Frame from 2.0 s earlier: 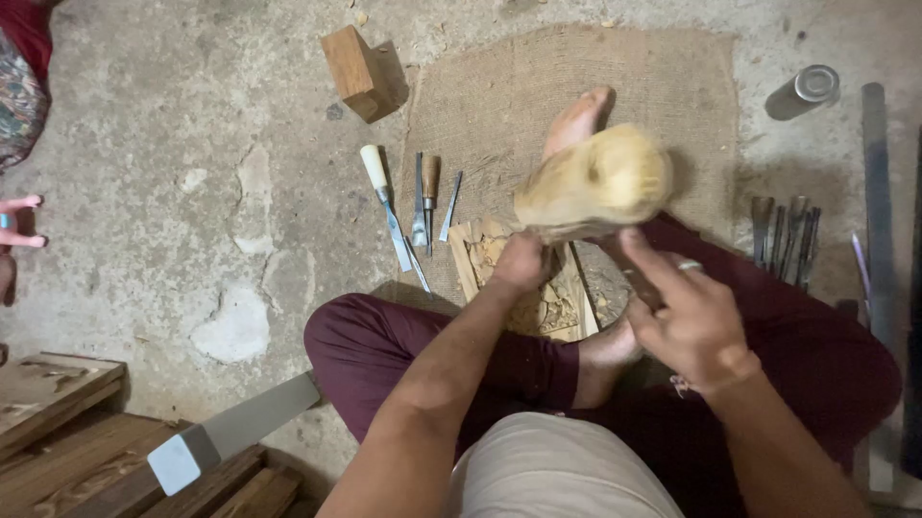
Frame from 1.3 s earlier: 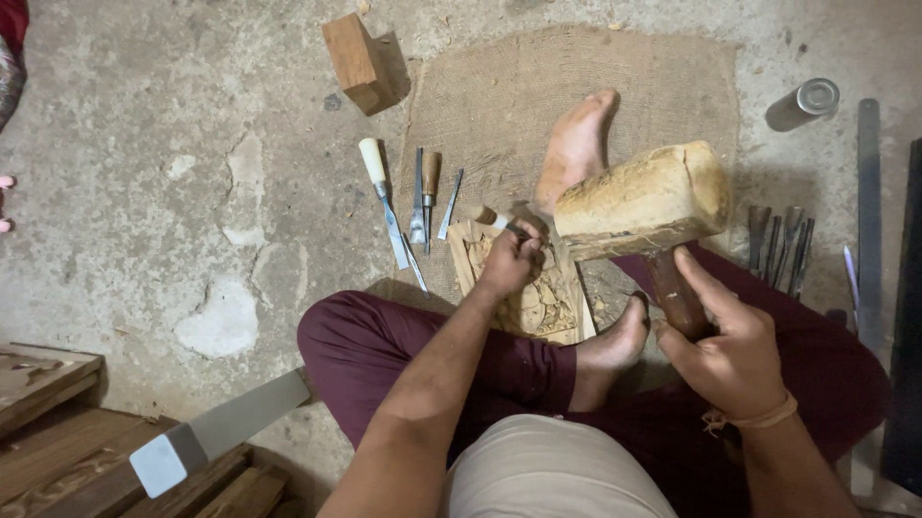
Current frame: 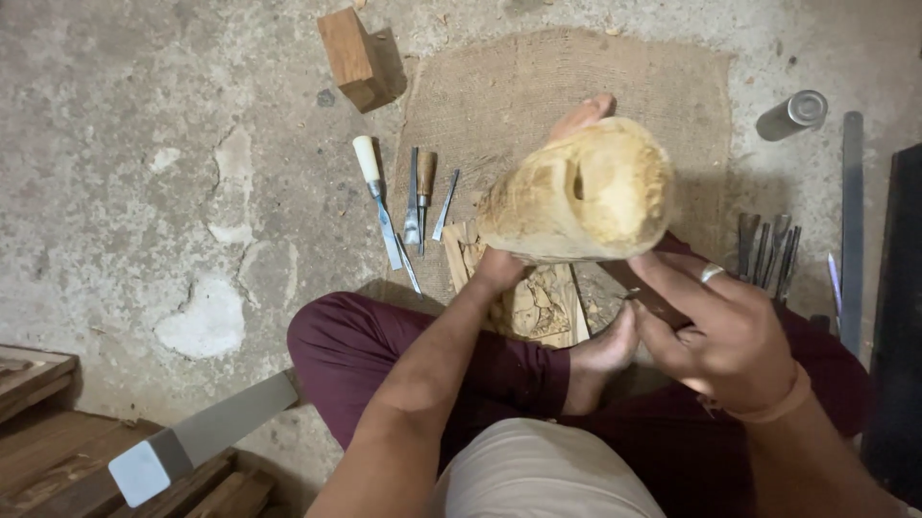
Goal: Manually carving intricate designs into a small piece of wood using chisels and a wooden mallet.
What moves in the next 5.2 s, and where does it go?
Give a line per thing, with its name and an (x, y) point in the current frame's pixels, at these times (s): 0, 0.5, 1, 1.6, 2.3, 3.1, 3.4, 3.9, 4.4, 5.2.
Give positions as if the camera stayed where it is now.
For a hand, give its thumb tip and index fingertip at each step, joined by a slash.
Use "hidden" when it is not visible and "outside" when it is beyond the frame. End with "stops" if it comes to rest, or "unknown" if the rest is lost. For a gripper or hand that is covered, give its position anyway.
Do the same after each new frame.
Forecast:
wooden mallet: (583, 199) (557, 194) (681, 164) (733, 157) stops
wood-handled chisel with white collar: hidden hidden (554, 280) (574, 310) (516, 314) (416, 223) (428, 211) (419, 256) stops
small steel canister: (794, 115) (794, 115) (794, 115) (794, 115) (794, 115) (794, 115) (794, 115) (794, 115) (794, 115) (862, 58)
left hand: (542, 246)/(538, 221) (554, 246)/(566, 233) (549, 284)/(558, 270) (558, 294)/(569, 269) (502, 265)/(517, 272) (429, 233)/(401, 214) (448, 234)/(414, 211) (477, 259)/(459, 237) (534, 331)/(514, 265) (548, 322)/(518, 259)
right hand: (633, 307)/(648, 309) (626, 290)/(602, 236) (678, 259)/(706, 193) (564, 328)/(573, 297) (520, 346)/(517, 293) outside (851, 349)/(878, 337) (793, 306)/(825, 280) (824, 204)/(867, 148) (842, 94)/(856, 50)

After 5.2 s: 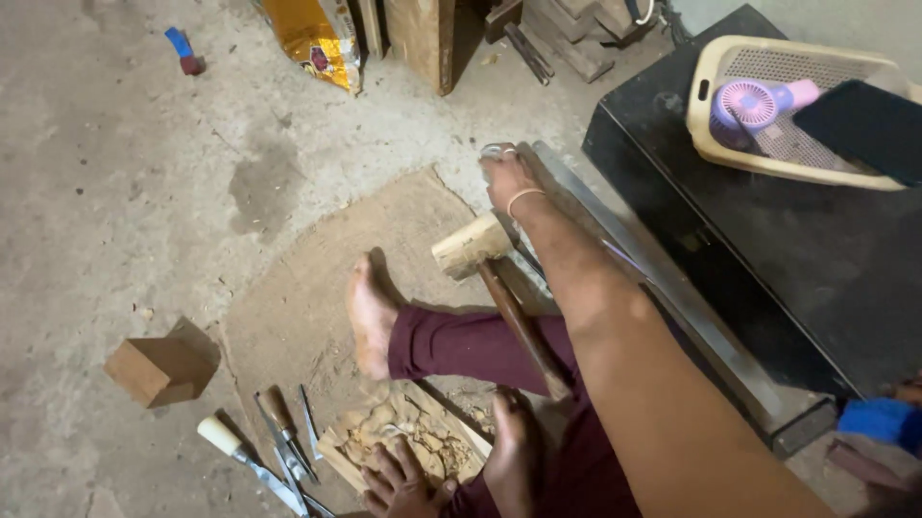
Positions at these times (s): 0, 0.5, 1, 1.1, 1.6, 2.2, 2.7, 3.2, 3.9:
dark-handled carving chisel: hidden hidden hidden hidden (563, 348) (571, 357) (538, 316) (489, 257) (425, 424)
left hand: (458, 475)/(398, 438) (449, 492)/(390, 459) (426, 504)/(380, 453) (414, 497)/(382, 454) (404, 494)/(396, 480) (402, 497)/(392, 478) outside/(404, 513) (412, 513)/(402, 502) (414, 409)/(418, 410)
right hand: (496, 185)/(479, 161) (504, 173)/(511, 155) unknown

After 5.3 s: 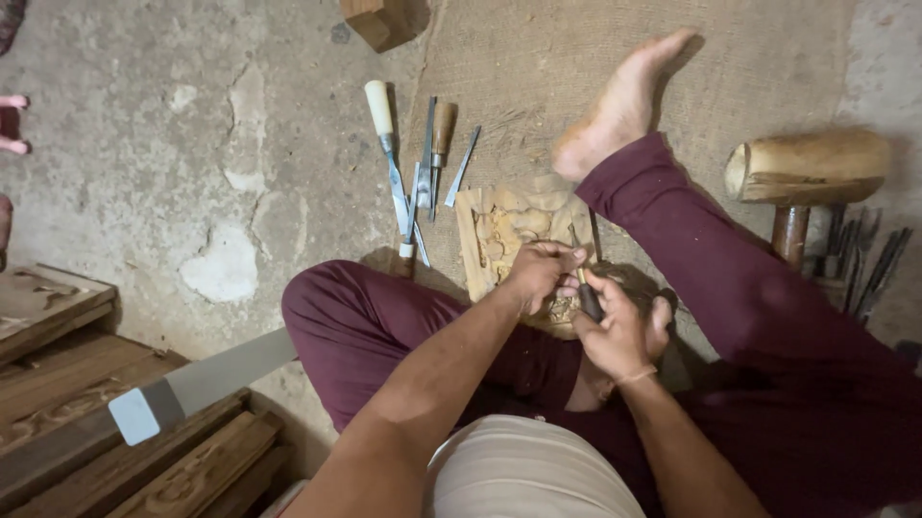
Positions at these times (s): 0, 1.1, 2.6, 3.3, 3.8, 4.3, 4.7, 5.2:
dark-handled carving chisel: (583, 279) (586, 268) (586, 268) (581, 265) (580, 272) (592, 266) (593, 263) (577, 262)
right hand: (571, 311)/(577, 269) (578, 292)/(582, 259) (579, 295)/(582, 257) (566, 289)/(577, 260) (570, 296)/(572, 256) (588, 278)/(587, 253) (584, 287)/(585, 257) (575, 279)/(581, 256)

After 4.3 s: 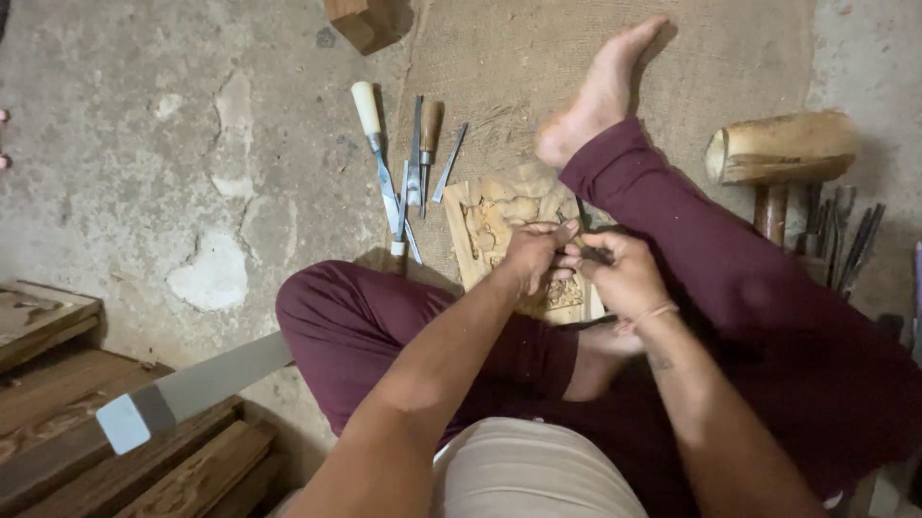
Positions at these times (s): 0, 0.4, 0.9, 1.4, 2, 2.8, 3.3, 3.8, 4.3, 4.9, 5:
dark-handled carving chisel: (585, 249) (585, 246) (570, 246) (570, 256) (577, 253) (581, 257) (584, 264) (584, 254) (565, 209) (553, 191) (550, 191)
left hand: (577, 224)/(576, 236) (572, 224)/(577, 235) (574, 219)/(574, 233) (573, 219)/(574, 235) (580, 220)/(580, 238) (578, 227)/(582, 239) (578, 232)/(583, 243) (579, 232)/(584, 240) (575, 218)/(578, 197) (570, 192)/(564, 191) (568, 192)/(570, 185)
right hand: (581, 260)/(579, 236) (578, 269)/(578, 241) (569, 262)/(573, 241) (563, 274)/(572, 238) (572, 275)/(575, 237) (577, 284)/(580, 243) (579, 279)/(581, 245) (579, 275)/(579, 245) (579, 209)/(560, 189) (473, 105)/(454, 51) (457, 110)/(438, 56)

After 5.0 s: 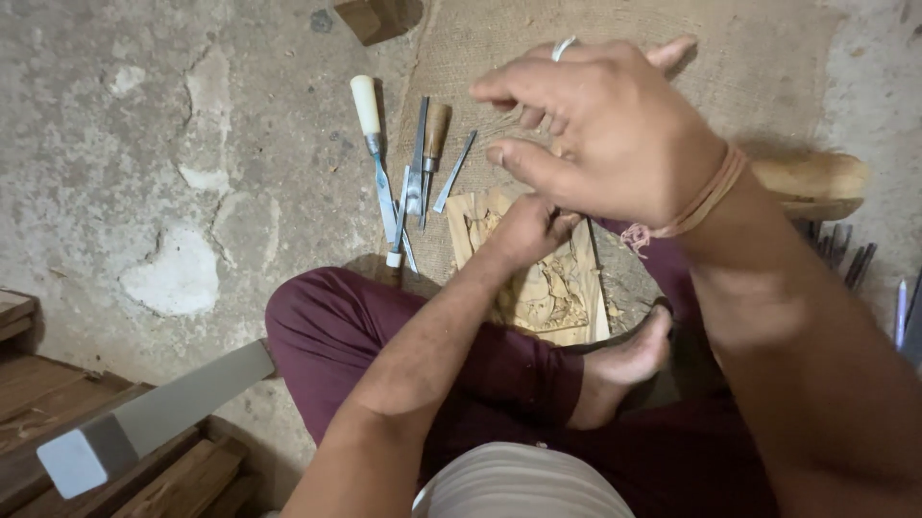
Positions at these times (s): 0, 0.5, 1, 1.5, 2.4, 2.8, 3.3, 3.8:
dark-handled carving chisel: (556, 213) (571, 202) (569, 201) (572, 201) (577, 270) (579, 303) (583, 293) (586, 295)
left hand: (576, 217)/(577, 209) (571, 219)/(574, 201) (568, 222)/(568, 210) (571, 218)/(570, 207) (576, 242)/(584, 236) (569, 299)/(581, 275) (578, 297)/(580, 261) (580, 299)/(581, 261)
right hand: (498, 151)/(480, 85) (484, 136)/(534, 146) (462, 59)/(526, 103) (504, 117)/(538, 123) (538, 232)/(551, 221) (564, 315)/(577, 292) (578, 311)/(585, 279) (576, 309)/(582, 278)

